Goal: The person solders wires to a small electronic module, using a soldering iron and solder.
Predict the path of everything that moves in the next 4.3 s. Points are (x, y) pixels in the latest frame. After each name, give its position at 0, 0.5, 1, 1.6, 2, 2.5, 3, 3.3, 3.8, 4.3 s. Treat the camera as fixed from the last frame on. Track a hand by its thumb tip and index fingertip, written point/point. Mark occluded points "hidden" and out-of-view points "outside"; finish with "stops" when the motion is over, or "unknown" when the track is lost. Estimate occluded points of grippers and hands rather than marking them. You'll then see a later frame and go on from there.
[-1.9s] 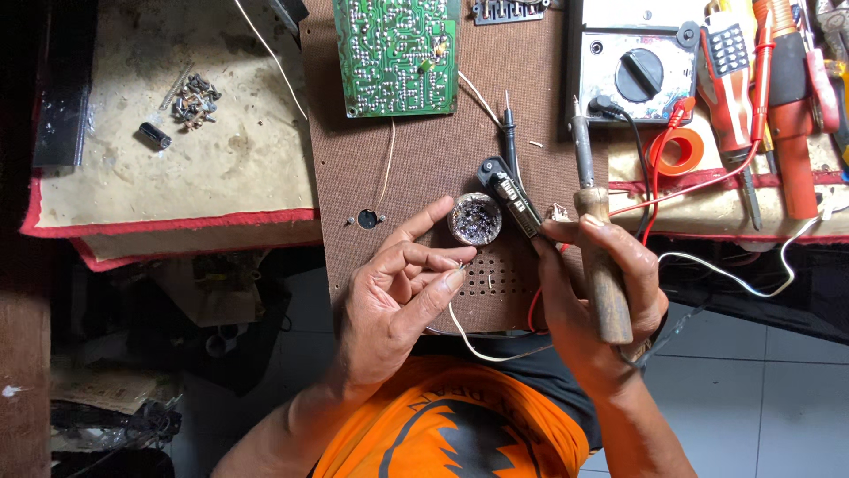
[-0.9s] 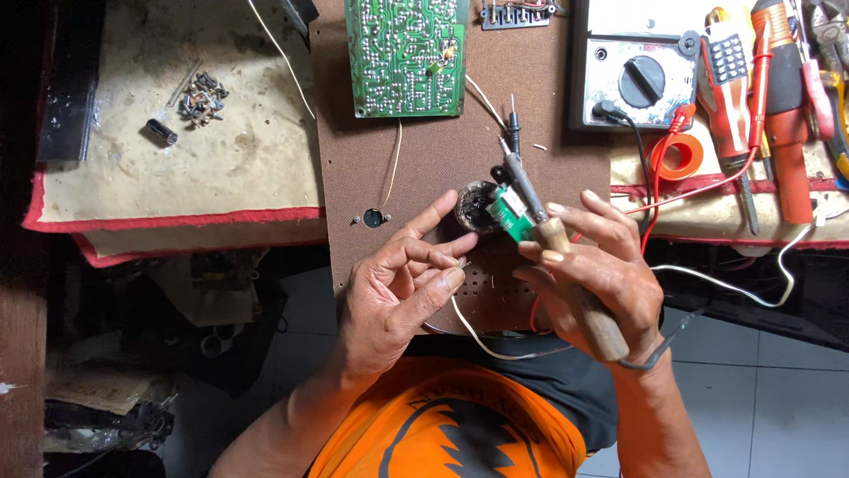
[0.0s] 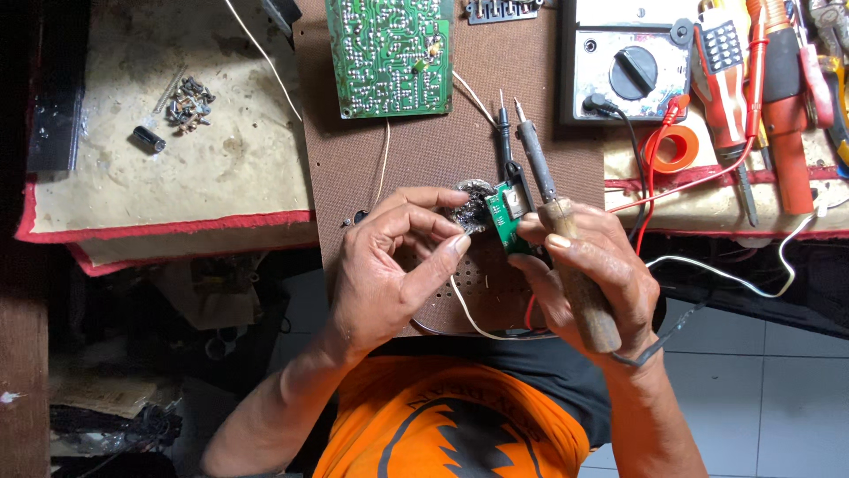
soldering iron with wooden handle: (560, 223) (577, 216) (583, 205) (579, 202) (574, 199) (570, 194) (611, 235) (602, 288) (578, 297) (567, 301)
long white wire: (663, 259) (677, 251) (679, 250) (669, 247) (669, 246) (666, 246) (664, 246) (654, 249) (649, 251) (644, 255)
left hand: (463, 240)/(460, 244) (487, 221)/(482, 223) (491, 223)/(479, 221) (482, 218)/(470, 218) stops
right hand: (515, 260)/(557, 246) (523, 259)/(574, 235) (523, 256)/(580, 223) (523, 250)/(576, 221) (522, 247)/(572, 218) (522, 238)/(571, 211) (588, 287)/(622, 259) (598, 339)/(627, 301) (580, 335)/(598, 305) (572, 334)/(586, 305)

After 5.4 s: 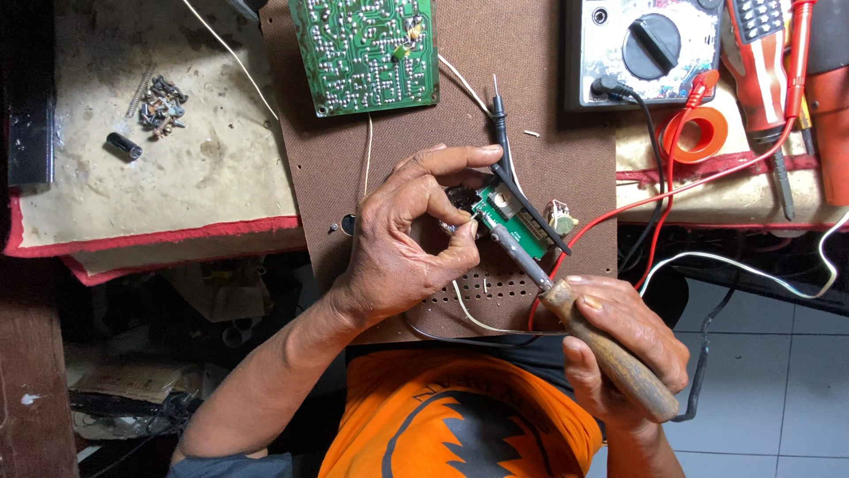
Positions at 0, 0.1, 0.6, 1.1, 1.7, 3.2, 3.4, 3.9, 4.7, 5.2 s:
soldering iron with wooden handle: (568, 305) (568, 305) (572, 305) (570, 306) (579, 308) (594, 211) (603, 217) (614, 216) (635, 201) (653, 223)
small green module with black faceplate: (517, 219) (518, 219) (518, 217) (518, 218) (517, 217) (516, 219) (520, 223) (534, 234) (545, 224) (511, 256)
long white wire: (657, 268) (657, 268) (656, 266) (657, 267) (656, 266) (686, 253) (693, 256) (702, 252) (705, 253) (552, 316)
left hand: (471, 226)/(457, 233) (470, 226)/(457, 233) (471, 226)/(456, 229) (468, 227)/(455, 231) (469, 226)/(456, 229) (470, 228)/(457, 229) (476, 233)/(465, 238) (495, 252)/(490, 256) (500, 235)/(493, 235) (503, 230)/(496, 237)
right hand: (571, 345)/(581, 307) (571, 344)/(582, 309) (579, 344)/(587, 307) (576, 346)/(585, 308) (585, 349)/(599, 312) (546, 240)/(581, 226) (553, 242)/(592, 233) (555, 245)/(599, 242) (563, 240)/(619, 236) (568, 243)/(634, 276)

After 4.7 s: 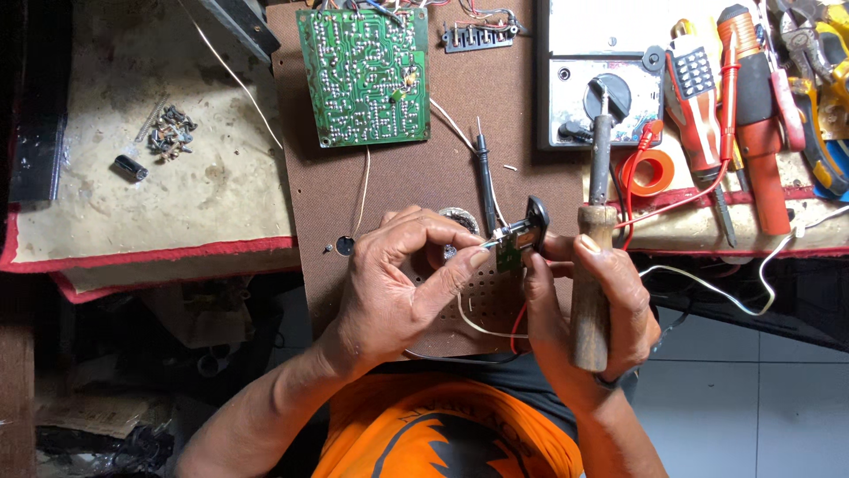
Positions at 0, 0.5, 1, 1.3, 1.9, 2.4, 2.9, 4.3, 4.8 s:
soldering iron with wooden handle: (596, 226) (609, 243) (536, 239) (542, 229) (569, 250) (584, 244) (570, 229) (575, 238) (617, 302)
small green module with black faceplate: (519, 239) (492, 263) (492, 263) (492, 263) (487, 266) (495, 259) (488, 248) (491, 252) (489, 255)
long white wire: (653, 268) (528, 325) (495, 332) (492, 331) (625, 268) (629, 270) (626, 271) (633, 265) (572, 318)
left hand: (482, 253)/(476, 254) (485, 249)/(479, 255) (490, 259)/(477, 263) (487, 256)/(479, 263) (474, 256)/(467, 263) (471, 268)/(465, 273) (461, 254)/(456, 256) (469, 262)/(452, 260) (463, 252)/(444, 257)
right hand: (537, 260)/(584, 255) (541, 262)/(594, 286) (518, 283)/(523, 277) (502, 263)/(527, 264) (483, 296)/(555, 275) (516, 273)/(577, 272) (513, 260)/(559, 254) (522, 273)/(560, 270) (648, 348)/(650, 292)

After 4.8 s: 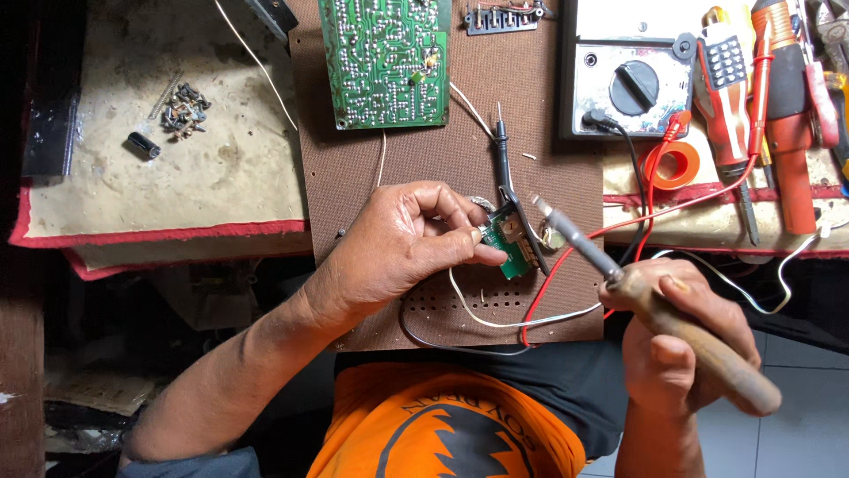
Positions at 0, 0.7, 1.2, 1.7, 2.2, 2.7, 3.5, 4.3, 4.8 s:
soldering iron with wooden handle: (637, 295) (607, 288) (602, 288) (599, 286) (595, 283) (594, 282) (593, 284) (613, 290) (840, 323)
long white wire: (590, 309) (588, 307) (587, 309) (586, 310) (584, 309) (584, 306) (585, 306) (588, 305) (637, 285)
right hand: (668, 342)/(671, 285) (632, 316)/(626, 279) (629, 314)/(619, 279) (624, 317)/(616, 278) (617, 318)/(612, 279) (617, 318)/(613, 280) (615, 319)/(614, 283) (640, 331)/(638, 289) outside

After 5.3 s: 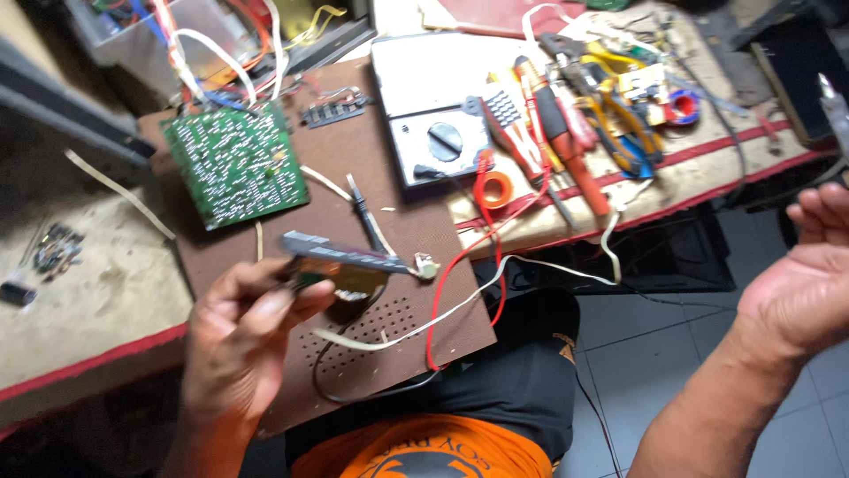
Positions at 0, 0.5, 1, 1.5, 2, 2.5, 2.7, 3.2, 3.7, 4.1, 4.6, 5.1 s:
small green module with black faceplate: (341, 263) (268, 304) (234, 287) (260, 272) (270, 279) (266, 291) (249, 305) (278, 282) (215, 75) outside outside (261, 24)
long white wire: (500, 270) (481, 263) (463, 277) (463, 288) (428, 319) (456, 330) (456, 323) (467, 315) (466, 282) (465, 191) (471, 170) (506, 264)
left hand: (282, 301)/(282, 282) (217, 354)/(217, 352) (196, 343)/(194, 338) (223, 314)/(219, 316) (240, 327)/(233, 318) (231, 344)/(226, 339) (280, 358)/(267, 347) (272, 314)/(261, 277) (214, 116)/(190, 101) outside outside (238, 30)/outside
right hand: (847, 236)/(826, 192) outside outside (534, 280)/(526, 277) (471, 274)/(466, 283) (561, 298)/(512, 301) (535, 300)/(504, 307) (547, 297)/(512, 302) (562, 282)/(549, 284) (530, 241)/(529, 241) (526, 226)/(530, 223) (581, 250)/(592, 247)

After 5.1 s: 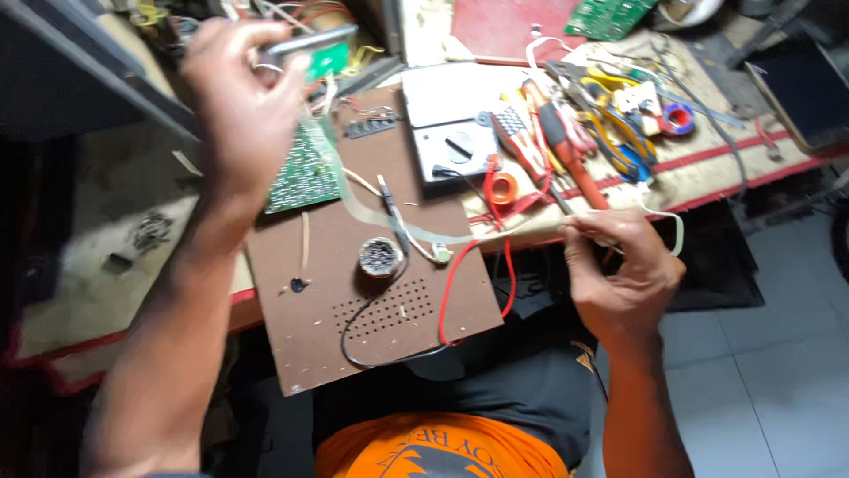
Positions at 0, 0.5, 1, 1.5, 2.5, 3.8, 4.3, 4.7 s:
small green module with black faceplate: (312, 50) (386, 319) (465, 326) (458, 324) (449, 314) (471, 253) (471, 255) (473, 261)
long white wire: (497, 235) (480, 293) (544, 310) (535, 283) (514, 251) (515, 237) (516, 239) (518, 244)
pliers with yellow and black handles: (608, 122) (608, 122) (608, 122) (608, 122) (640, 49) (552, 291) stops
left hand: (296, 55)/(284, 34) (358, 290)/(391, 253) (537, 279)/(538, 268) (527, 293)/(530, 283) (508, 253)/(510, 259) (507, 241)/(508, 234) (506, 245)/(511, 237) (510, 250)/(512, 243)
right hand: (564, 226)/(572, 221) (507, 306)/(482, 296) (534, 363)/(512, 344) (533, 363)/(506, 339) (682, 80)/(691, 60) (536, 301)/(525, 293) (535, 298)/(531, 306) (536, 294)/(528, 312)

